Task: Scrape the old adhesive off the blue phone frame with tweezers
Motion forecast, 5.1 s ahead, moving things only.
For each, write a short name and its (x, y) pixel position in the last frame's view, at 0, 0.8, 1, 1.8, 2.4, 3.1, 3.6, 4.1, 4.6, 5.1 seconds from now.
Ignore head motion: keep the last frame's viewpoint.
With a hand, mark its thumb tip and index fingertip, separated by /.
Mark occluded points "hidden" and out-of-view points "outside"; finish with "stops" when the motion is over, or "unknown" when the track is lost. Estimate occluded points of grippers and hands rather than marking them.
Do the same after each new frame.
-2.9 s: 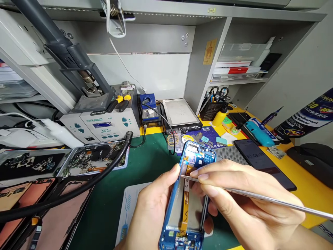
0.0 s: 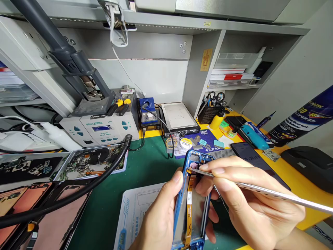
metal tweezers: (260, 190) (258, 191) (259, 186) (246, 211) (246, 197) (248, 205) (257, 198) (250, 200) stops
left hand: (184, 172)/(216, 196) (186, 167)/(203, 172) (185, 168)/(209, 183) (185, 168)/(211, 179) (184, 170)/(210, 205) (185, 169)/(208, 192) (184, 167)/(203, 171) (184, 170)/(211, 183) (186, 171)/(214, 187) (184, 170)/(212, 185)
right hand: (216, 182)/(213, 178) (216, 182)/(211, 178) (213, 180)/(210, 179) (209, 204)/(202, 206) (209, 194)/(208, 204) (207, 200)/(201, 203) (206, 193)/(201, 198) (208, 193)/(203, 198) (211, 191)/(206, 198) (210, 191)/(205, 199)

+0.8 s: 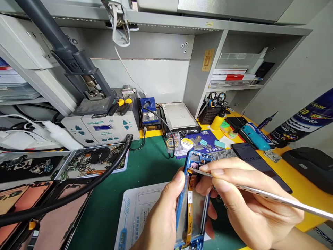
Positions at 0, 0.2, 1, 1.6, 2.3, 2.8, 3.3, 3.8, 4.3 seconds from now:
metal tweezers: (261, 192) (262, 187) (249, 212) (249, 197) (251, 206) (260, 199) (253, 200) stops
left hand: (188, 167)/(205, 173) (187, 168)/(210, 183) (186, 168)/(213, 180) (185, 170)/(212, 206) (186, 169)/(209, 192) (186, 167)/(205, 172) (186, 170)/(212, 183) (188, 171)/(216, 188) (185, 170)/(214, 185)
right hand: (218, 182)/(214, 178) (215, 180)/(212, 179) (211, 204)/(204, 206) (212, 194)/(210, 204) (209, 200)/(203, 204) (208, 193)/(204, 198) (210, 194)/(206, 198) (213, 192)/(209, 198) (213, 191)/(208, 199)

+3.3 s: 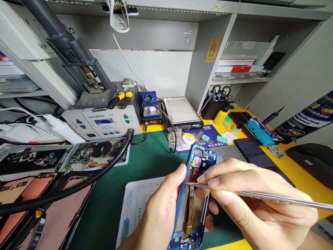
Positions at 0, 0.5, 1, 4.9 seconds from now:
metal tweezers: (260, 195) (259, 194) (261, 193) (256, 212)
left hand: (188, 164)/(215, 177) (191, 165)/(218, 182) (187, 164)/(216, 179) (183, 160)/(205, 169)
right hand: (213, 187)/(209, 192) (216, 186)/(213, 192) (216, 185)/(212, 193) (214, 191)/(207, 200)

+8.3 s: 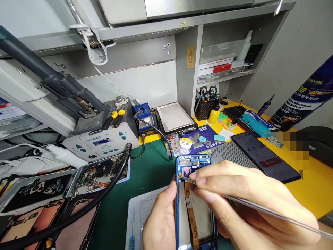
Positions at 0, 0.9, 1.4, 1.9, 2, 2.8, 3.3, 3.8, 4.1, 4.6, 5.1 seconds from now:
blue phone frame: (196, 210) (157, 170) (170, 169) (169, 162) (171, 160) (168, 166) (165, 163) (160, 162) (162, 164) (170, 169) (161, 169)
metal tweezers: (256, 207) (178, 159) (190, 145) (191, 140) (190, 142) (189, 141) (193, 134) (191, 137) (190, 137) (206, 137) (188, 140)
left hand: (178, 178)/(189, 169) (130, 161)/(159, 143) (151, 156)/(164, 151) (158, 164)/(170, 158) (164, 168)/(167, 163) (162, 171)/(166, 156) (146, 165)/(155, 152) (144, 167)/(150, 156) (147, 168)/(156, 169) (146, 190)/(157, 182) (145, 175)/(155, 167)
right hand: (204, 196)/(197, 194) (168, 213)/(173, 160) (200, 192)/(180, 158) (185, 150)/(181, 150) (185, 151)/(180, 150) (183, 149)/(178, 150) (188, 144)/(179, 142) (182, 151)/(177, 148) (181, 151)/(177, 147) (189, 152)/(183, 146) (179, 154)/(175, 150)

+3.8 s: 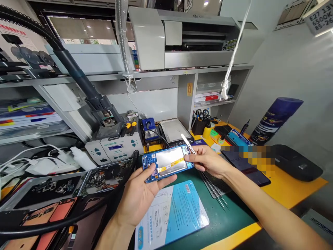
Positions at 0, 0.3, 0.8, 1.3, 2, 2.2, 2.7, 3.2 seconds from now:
blue phone frame: (168, 163) (169, 165) (175, 167) (167, 169) (162, 170) (160, 171) (157, 166) (158, 167)
metal tweezers: (189, 146) (189, 146) (200, 147) (187, 148) (202, 169) (204, 165) (185, 169) (182, 166)
left hand: (158, 163)/(162, 157) (161, 164)/(166, 166) (164, 174)/(168, 172) (159, 169)/(164, 166) (158, 167)/(160, 175) (156, 167)/(159, 173) (154, 165)/(156, 166) (156, 165)/(157, 163)
right hand: (183, 157)/(179, 155) (182, 156)/(178, 154) (188, 157)/(183, 153) (180, 159)/(177, 156) (185, 170)/(188, 178) (202, 167)/(185, 183) (177, 179)/(177, 177) (176, 169)/(175, 164)

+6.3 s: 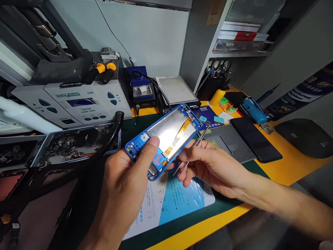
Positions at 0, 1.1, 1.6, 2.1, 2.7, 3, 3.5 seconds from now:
blue phone frame: (165, 140) hidden (160, 139) (155, 137) (155, 138) (155, 139) (162, 149)
metal tweezers: (193, 151) (192, 150) (212, 150) (221, 173) (227, 178) (229, 176) (223, 170)
right hand: (179, 159)/(181, 166) (181, 151)/(181, 166) (190, 162)/(180, 161) (186, 195)/(183, 181) (187, 185)/(178, 185) (187, 183)/(177, 178) (187, 182)/(180, 177)

